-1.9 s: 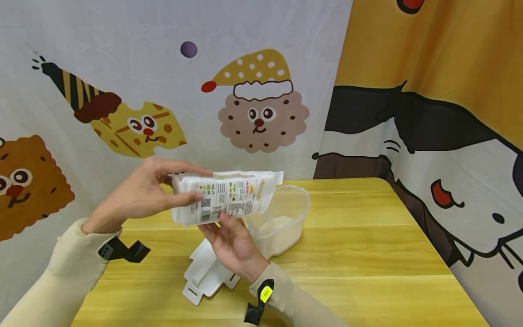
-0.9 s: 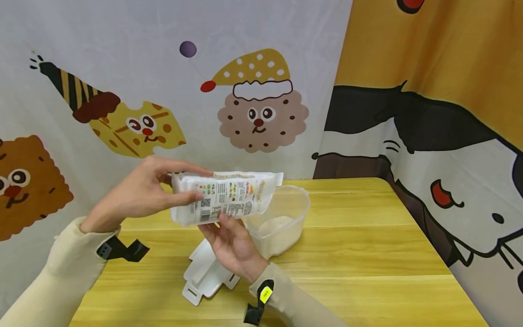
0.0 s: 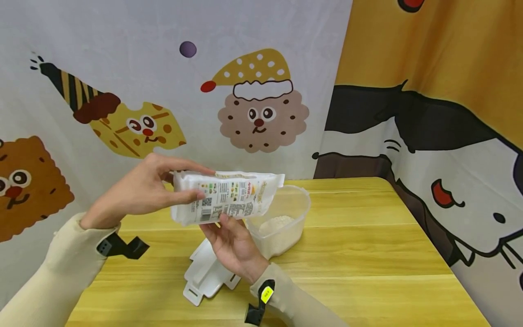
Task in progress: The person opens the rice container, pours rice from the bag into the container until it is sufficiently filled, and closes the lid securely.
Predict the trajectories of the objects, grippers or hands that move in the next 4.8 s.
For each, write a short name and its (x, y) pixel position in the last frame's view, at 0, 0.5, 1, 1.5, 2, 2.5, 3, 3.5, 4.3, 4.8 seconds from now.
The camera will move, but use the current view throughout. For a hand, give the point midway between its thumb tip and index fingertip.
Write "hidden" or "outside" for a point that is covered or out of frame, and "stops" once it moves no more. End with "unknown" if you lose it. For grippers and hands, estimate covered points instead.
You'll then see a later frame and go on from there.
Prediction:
white rice bag: (226, 196) (226, 195) (227, 195) (228, 195) (228, 195) (227, 194) (227, 195) (228, 195) (233, 190) (236, 190)
left hand: (208, 186) (209, 184) (210, 184) (211, 183) (212, 182) (214, 182) (214, 182) (216, 181) (208, 171) (212, 176)

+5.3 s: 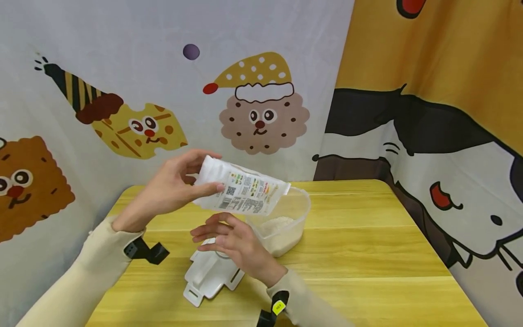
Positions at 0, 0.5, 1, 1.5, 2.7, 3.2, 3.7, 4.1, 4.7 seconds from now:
white rice bag: (242, 188) (241, 186) (245, 188) (248, 186) (266, 184) (267, 185) (265, 182) (268, 181) (263, 177)
left hand: (223, 174) (227, 173) (234, 172) (248, 174) (253, 179) (253, 179) (251, 177) (259, 187) (253, 183)
right hand: (210, 232) (235, 223) (264, 182) (254, 177) (277, 170) (278, 171) (281, 178) (284, 175) (284, 185)

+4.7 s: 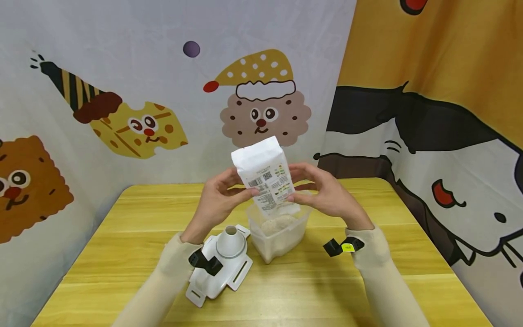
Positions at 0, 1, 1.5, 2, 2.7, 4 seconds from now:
white rice bag: (266, 176) (261, 181) (273, 169) (292, 167) (326, 175) (343, 219)
left hand: (256, 183) (257, 190) (257, 203) (260, 220) stops
right hand: (287, 185) (288, 188) (298, 177) (314, 172) (344, 176) (360, 214)

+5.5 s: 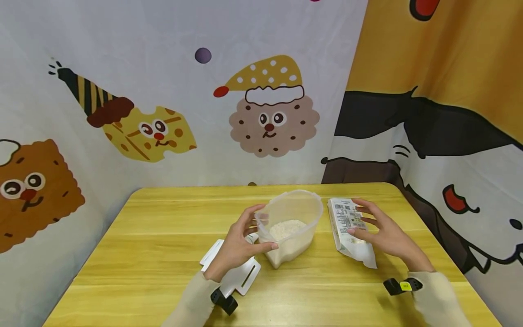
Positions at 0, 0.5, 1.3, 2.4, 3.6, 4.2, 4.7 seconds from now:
right hand: (353, 215) (335, 210) (313, 210) stops

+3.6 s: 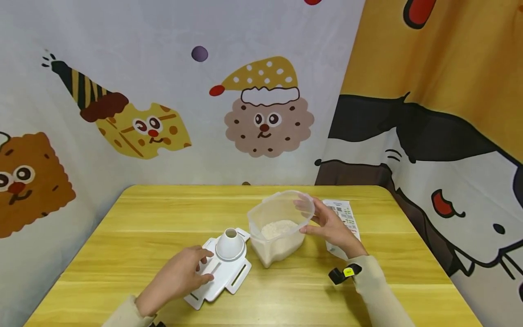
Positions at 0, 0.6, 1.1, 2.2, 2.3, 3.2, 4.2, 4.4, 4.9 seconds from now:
white container lid with spout: (221, 265) (222, 265) (221, 264) (207, 236) (206, 233) (219, 209) (258, 202) (263, 201) (275, 202)
left hand: (214, 270) (213, 272) (211, 269) (193, 242) (192, 239) (203, 216) (239, 205) (245, 203) (257, 202)

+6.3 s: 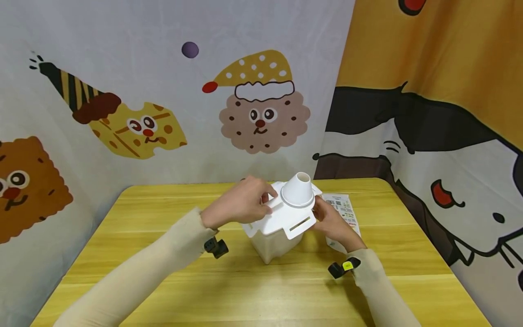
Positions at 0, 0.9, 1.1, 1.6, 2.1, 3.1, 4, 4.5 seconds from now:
left hand: (274, 204) (275, 207) (275, 209) (275, 209) (270, 225) (262, 227) (270, 229) (269, 213)

